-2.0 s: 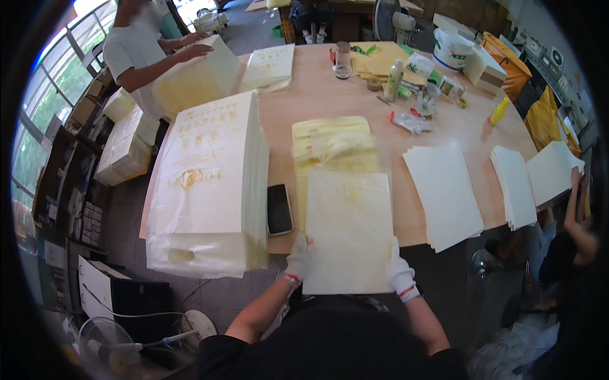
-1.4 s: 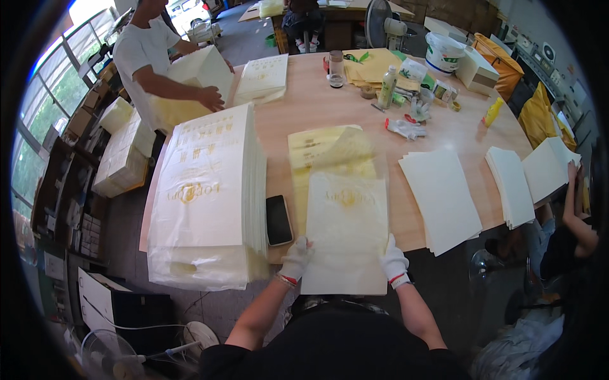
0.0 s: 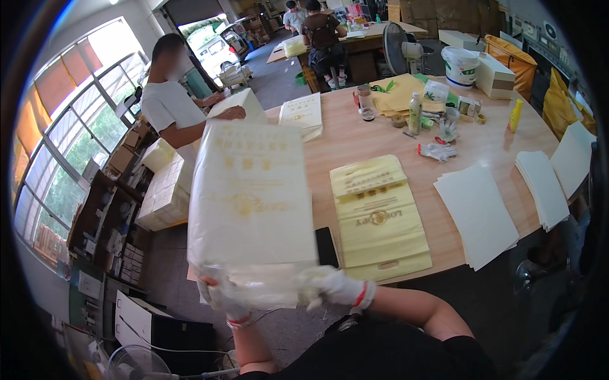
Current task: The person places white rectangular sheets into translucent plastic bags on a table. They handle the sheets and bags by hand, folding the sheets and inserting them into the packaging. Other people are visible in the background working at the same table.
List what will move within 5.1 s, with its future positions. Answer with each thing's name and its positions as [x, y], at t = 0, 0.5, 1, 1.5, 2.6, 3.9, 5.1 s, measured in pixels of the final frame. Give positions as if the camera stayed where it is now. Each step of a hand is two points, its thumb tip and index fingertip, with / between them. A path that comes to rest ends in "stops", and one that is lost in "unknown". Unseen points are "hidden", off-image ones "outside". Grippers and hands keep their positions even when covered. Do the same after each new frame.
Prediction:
translucent printed plastic bag: [252, 209] [250, 223] [250, 223] [250, 223] [250, 223] [250, 223] hidden
white rectangular sheet: [252, 195] [251, 212] [251, 212] [251, 212] [251, 212] [251, 212] hidden
white rectangular sheet: [478, 214] [478, 214] [481, 212] [453, 269] [404, 239] [394, 259] [249, 202]
translucent printed plastic bag: [379, 218] [379, 218] [379, 218] [379, 218] [370, 218] [391, 215] [249, 218]
left hand: [218, 282]/[213, 274] [317, 316]/[320, 316] [415, 297]/[416, 295] [422, 298]/[417, 283] [390, 249]/[390, 249] [360, 257]/[358, 249] [204, 284]/[206, 268]
right hand: [307, 280]/[297, 283] [460, 276]/[471, 249] [481, 259]/[481, 237] [472, 278]/[457, 281] [416, 253]/[413, 245] [433, 257]/[437, 233] [305, 279]/[299, 284]

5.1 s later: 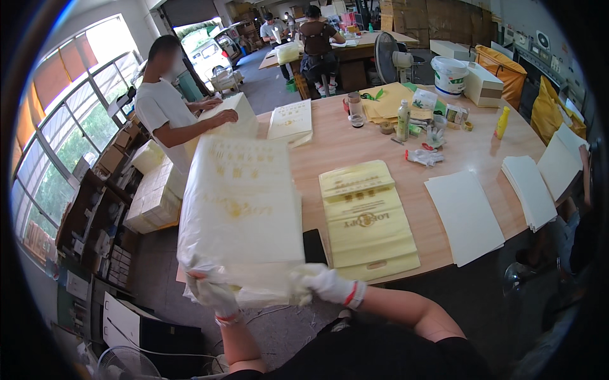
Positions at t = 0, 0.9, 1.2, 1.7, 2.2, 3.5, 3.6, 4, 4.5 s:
white rectangular sheet: [465, 216] [465, 213] [453, 241] [432, 262] [412, 256] [386, 251] [387, 258] [387, 265] [383, 243]
translucent printed plastic bag: [367, 220] [367, 220] [367, 220] [367, 220] [365, 222] [382, 209] [385, 212] [387, 265] [383, 254]
left hand: [197, 281]/[200, 265] [393, 295]/[395, 292] [422, 273]/[429, 271] [412, 302]/[413, 287] [381, 257]/[381, 256] [353, 245]/[350, 240] [352, 248]/[350, 247] [353, 317]/[351, 317] [360, 295]/[362, 292]
right hand: [297, 277]/[291, 282] [460, 260]/[469, 239] [434, 290]/[435, 287] [423, 281]/[425, 274] [423, 275]/[413, 264] [421, 241]/[425, 222] [421, 249]/[426, 227] [423, 319]/[429, 297] [423, 284]/[419, 281]

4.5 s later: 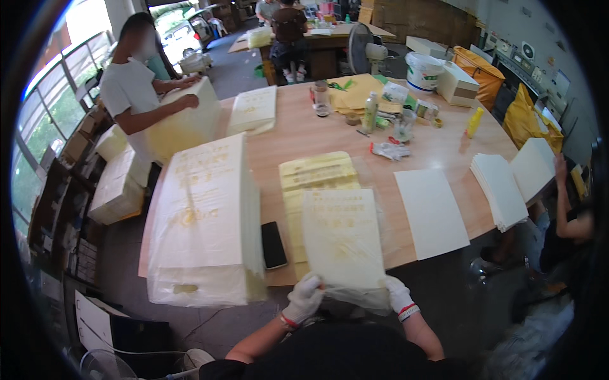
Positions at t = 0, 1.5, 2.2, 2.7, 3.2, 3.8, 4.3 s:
white rectangular sheet: [344, 238] [197, 203] stops
translucent printed plastic bag: [344, 249] [196, 214] stops
white rectangular sheet: [431, 212] [420, 252] [414, 262] [397, 242] [378, 240] [352, 260] [347, 256]
translucent printed plastic bag: [319, 178] [319, 178] [347, 212] [335, 221] [364, 217] [354, 217] [347, 257]
left hand: [321, 292]/[322, 289] [397, 269]/[399, 261] [369, 252]/[360, 256] [328, 218]/[331, 215] [400, 258]/[404, 239] [315, 258]/[312, 259] [314, 305]/[313, 304]
right hand: [386, 281]/[382, 277] [421, 279]/[422, 272] [413, 284]/[413, 276] [398, 266]/[400, 258] [392, 259]/[400, 249] [385, 269]/[393, 245] [382, 311]/[387, 295]

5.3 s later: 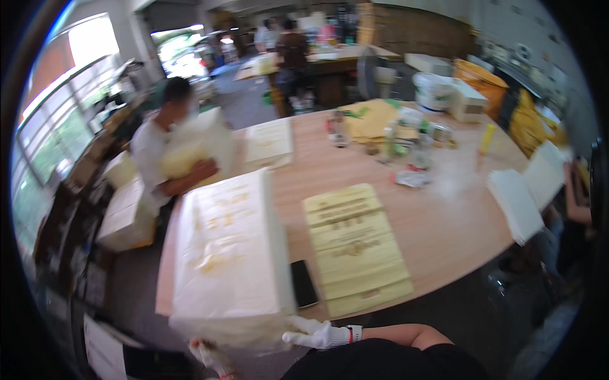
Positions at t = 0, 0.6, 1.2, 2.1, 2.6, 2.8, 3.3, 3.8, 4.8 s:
white rectangular sheet: [229, 247] [218, 255] stops
stack of white sheets: [515, 204] [515, 197] [501, 211] [461, 228] stops
white rectangular sheet: hidden hidden hidden [460, 233] [461, 231] [459, 247] [430, 285] [432, 281] [392, 271]
translucent printed plastic bag: [355, 249] [355, 249] [355, 249] [355, 249] [355, 249] [355, 249] [355, 249] [352, 253] [369, 252]
left hand: [203, 338]/[201, 333] [378, 279]/[376, 276] [403, 296]/[401, 296] [346, 330]/[348, 325] [436, 301]/[438, 300] [434, 299]/[437, 298] [400, 321]/[395, 296] [367, 287]/[362, 288] [422, 294]/[427, 280]
right hand: [289, 334]/[283, 331] [518, 198]/[522, 200] [514, 201]/[516, 196] [480, 221]/[487, 205] [463, 279]/[464, 272] [451, 297]/[450, 294] [449, 308]/[441, 305] [429, 311]/[429, 304] [406, 303]/[410, 292]

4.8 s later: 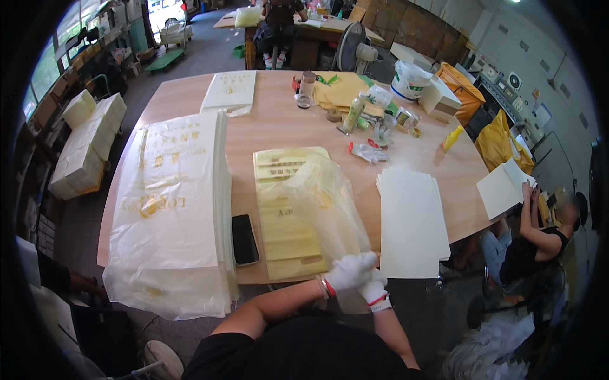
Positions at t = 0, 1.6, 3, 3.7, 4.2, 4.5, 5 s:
white rectangular sheet: [338, 242] [317, 242] [168, 193] stops
translucent printed plastic bag: [326, 211] [318, 252] [166, 207] stops
white rectangular sheet: [414, 221] [414, 221] [416, 217] [405, 237] [387, 258] [382, 258] [350, 234]
left hand: [368, 270]/[375, 257] [292, 297]/[295, 296] [277, 302]/[281, 300] [368, 268]/[373, 268] [349, 298]/[347, 283] [315, 255]/[309, 256] [291, 217]/[293, 218]
right hand: [349, 277]/[354, 267] [355, 286]/[347, 284] [400, 266]/[405, 252] [381, 289]/[381, 283] [373, 280]/[378, 273] [377, 282]/[379, 273] [354, 255]/[353, 247]

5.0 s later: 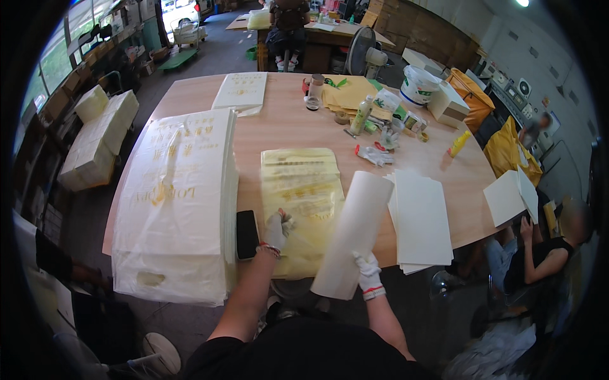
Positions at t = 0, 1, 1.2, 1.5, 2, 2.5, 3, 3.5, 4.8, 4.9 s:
white rectangular sheet: [353, 235] [320, 253] [320, 248] [320, 251] [303, 210] [177, 180] stops
translucent printed plastic bag: [304, 214] [324, 201] [324, 219] [321, 253] [302, 223] [173, 192] stops
white rectangular sheet: [423, 218] [423, 218] [423, 218] [423, 218] [423, 218] [423, 218] [429, 220] [392, 267] [372, 235] [356, 233]
translucent printed plastic bag: hidden hidden hidden [310, 210] [310, 210] [310, 210] [310, 210] [310, 210] [303, 208] [304, 198]
left hand: [296, 216]/[297, 217] [287, 231]/[285, 230] [286, 264]/[282, 264] [280, 299]/[282, 294] [274, 302]/[275, 296] [145, 283]/[146, 273] [318, 290]/[320, 288] [356, 287]/[356, 274] [304, 208]/[309, 207] [324, 206]/[324, 200]
right hand: [356, 255]/[356, 248] [359, 245]/[364, 221] [358, 277]/[363, 253] [355, 305]/[361, 286] [332, 267]/[322, 258] [261, 284]/[252, 272] [408, 251]/[417, 238] [401, 289]/[397, 283] [372, 265]/[376, 254] [374, 275]/[376, 263]

